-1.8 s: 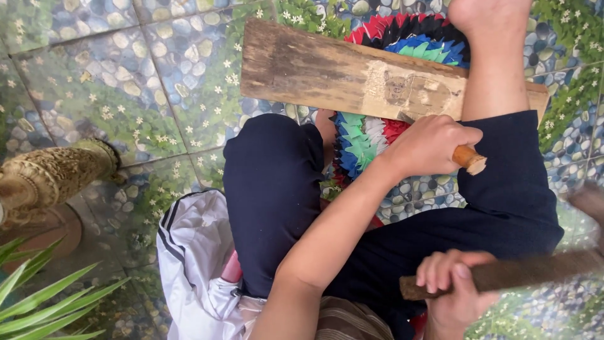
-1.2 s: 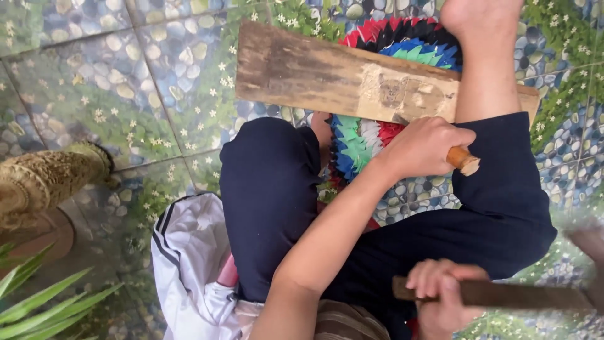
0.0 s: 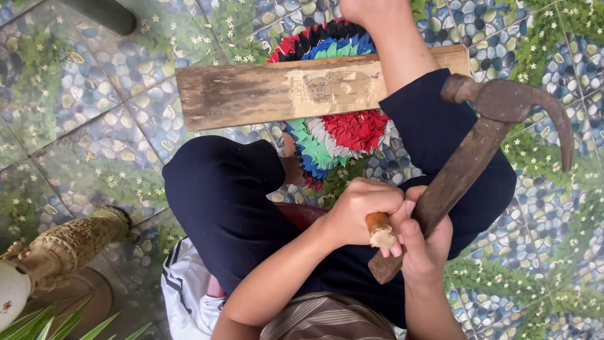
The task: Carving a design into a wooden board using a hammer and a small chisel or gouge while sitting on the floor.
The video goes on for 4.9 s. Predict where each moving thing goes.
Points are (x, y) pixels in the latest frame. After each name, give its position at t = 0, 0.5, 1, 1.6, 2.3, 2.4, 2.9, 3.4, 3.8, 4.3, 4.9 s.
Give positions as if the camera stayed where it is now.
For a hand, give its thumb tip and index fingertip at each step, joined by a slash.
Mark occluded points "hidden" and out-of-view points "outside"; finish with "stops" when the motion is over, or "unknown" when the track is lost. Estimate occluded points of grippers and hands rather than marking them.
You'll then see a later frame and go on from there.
claw hammer with wooden handle: (469, 161) (489, 239) outside (507, 286) (471, 195) (462, 189) (461, 177) (464, 180) (461, 195) (470, 251) (441, 220)
chisel with orange wooden handle: (377, 222) (396, 289) outside (409, 309) (400, 213) (393, 207) (386, 204) (391, 208) (392, 219) (399, 265) (392, 242)
left hand: (416, 220)/(382, 224) (433, 281)/(394, 279) outside (466, 314)/(409, 305) (440, 213)/(398, 212) (432, 204)/(391, 207) (421, 198)/(387, 206) (423, 201)/(387, 203) (422, 214)/(389, 216) (429, 274)/(397, 265) (423, 241)/(390, 243)
right hand: (406, 220)/(401, 211) (431, 282)/(416, 266) outside outside/(430, 303) (433, 229)/(411, 238) (428, 228)/(404, 233) (419, 216)/(402, 216) (411, 217)/(403, 233) (419, 234)/(404, 245) (420, 280)/(410, 280) (407, 249)/(398, 251)

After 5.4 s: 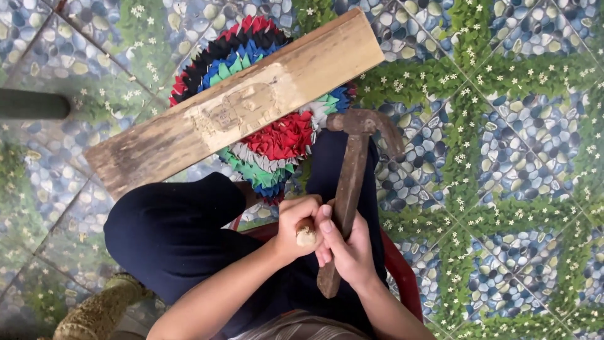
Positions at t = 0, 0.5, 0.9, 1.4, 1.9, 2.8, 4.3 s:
claw hammer with wooden handle: (350, 181) (355, 212) (386, 258) (382, 256) (373, 191) (395, 213) (430, 172)
chisel with orange wooden handle: (306, 229) (301, 268) (320, 302) (316, 309) (290, 256) outside (209, 159)
left hand: (328, 207)/(309, 228) (327, 250)/(305, 258) (346, 292)/(318, 293) (341, 299)/(317, 298) (316, 246)/(288, 253) outside (236, 141)/(223, 165)
right hand: (324, 221)/(320, 222) (326, 254)/(324, 261) (351, 296)/(343, 297) (347, 301)/(341, 312) (354, 255)/(346, 229) (343, 235)/(339, 234) (401, 177)/(401, 173)

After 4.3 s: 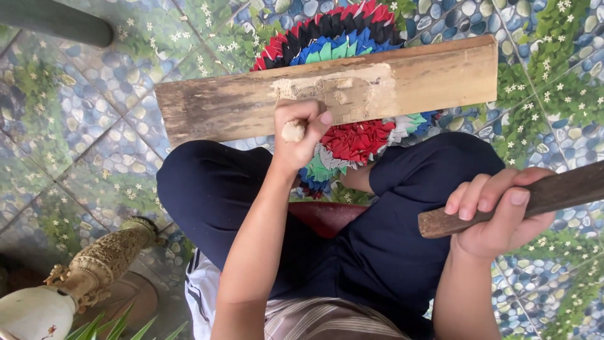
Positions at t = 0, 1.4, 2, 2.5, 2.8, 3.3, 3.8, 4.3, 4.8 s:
claw hammer with wooden handle: (557, 191) (288, 279) (296, 274) (296, 240) (284, 252) (300, 235) (311, 245) (521, 200) (470, 200)
chisel with orange wooden handle: (295, 125) (301, 163) (295, 157) (297, 157) (301, 159) (300, 157) (288, 154) (269, 149) (280, 149)
left hand: (333, 111)/(304, 134) (321, 143)/(303, 172) (322, 140)/(297, 168) (327, 143)/(301, 170) (327, 144)/(301, 170) (326, 141)/(302, 168) (309, 137)/(293, 163) (286, 130)/(274, 159) (305, 130)/(288, 159)
right hand: (516, 189)/(511, 183) (326, 295)/(324, 280) (333, 295)/(332, 280) (327, 283)/(330, 266) (324, 287)/(335, 275) (335, 286)/(341, 274) (345, 270)/(345, 262) (461, 229)/(459, 230) (426, 238)/(426, 238)

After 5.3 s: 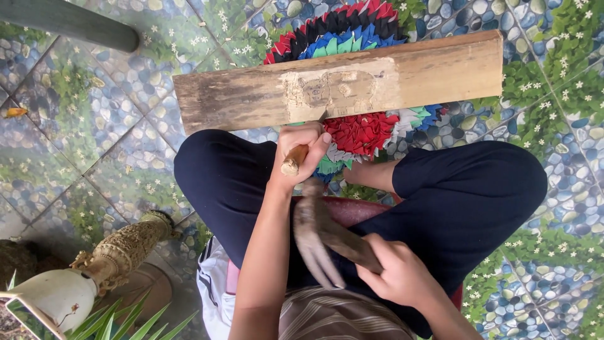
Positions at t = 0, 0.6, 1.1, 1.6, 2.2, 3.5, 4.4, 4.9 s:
claw hammer with wooden handle: (335, 239) (306, 223) (305, 251) (303, 257) (307, 251) (300, 259) (293, 236) (292, 238)
left hand: (330, 133)/(305, 156) (330, 130)/(306, 155) (324, 128)/(301, 154) (328, 125)/(303, 152) (329, 128)/(306, 154) (328, 130)/(305, 155) (330, 132)/(304, 158) (322, 129)/(316, 142)
right hand: (360, 265)/(364, 254) (339, 260)/(340, 246) (344, 268)/(343, 261) (343, 273)/(340, 260) (344, 266)/(340, 251) (343, 269)/(339, 253) (332, 268)/(338, 259) (328, 254)/(331, 245)

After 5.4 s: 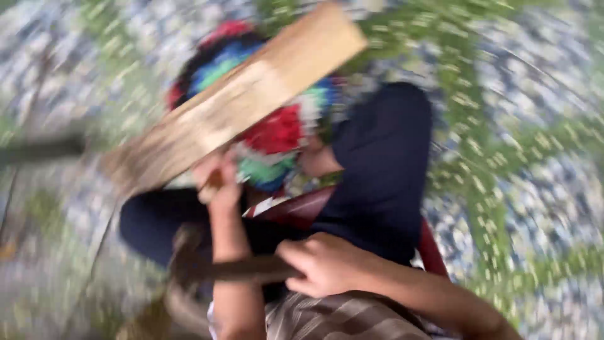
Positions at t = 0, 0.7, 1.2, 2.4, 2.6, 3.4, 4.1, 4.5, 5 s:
claw hammer with wooden handle: (231, 269) (253, 282) (262, 295) (268, 269) (265, 245) (270, 276) (283, 245) (451, 151) (460, 140)
chisel with orange wooden handle: (215, 177) (207, 182) (217, 186) (213, 189) (211, 187) (212, 185) (222, 178) (279, 193) (238, 175)
left hand: (227, 154)/(223, 165) (218, 158)/(215, 188) (229, 159)/(224, 189) (224, 164)/(219, 193) (223, 163)/(218, 192) (224, 161)/(217, 192) (233, 164)/(225, 192) (291, 181)/(287, 190) (243, 168)/(242, 163)
right hand: (291, 277)/(292, 263) (296, 290)/(292, 280) (303, 292)/(295, 279) (312, 267)/(306, 252) (313, 266)/(308, 250) (310, 265)/(305, 251) (306, 262)/(316, 256) (419, 182)/(417, 180) (430, 156)/(433, 160)

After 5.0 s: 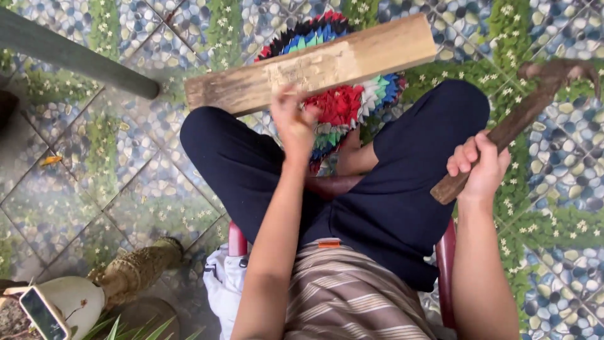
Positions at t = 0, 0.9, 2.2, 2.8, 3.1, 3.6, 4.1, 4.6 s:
chisel with orange wooden handle: (302, 109) (277, 93) (271, 101) (274, 99) (274, 100) (271, 96) (266, 91) (267, 91)
left hand: (309, 103)/(309, 99) (291, 76)/(294, 101) (285, 82)/(286, 107) (280, 81)/(283, 104) (282, 81)/(284, 104) (284, 77)/(285, 101) (275, 73)/(275, 97) (276, 71)/(275, 95)

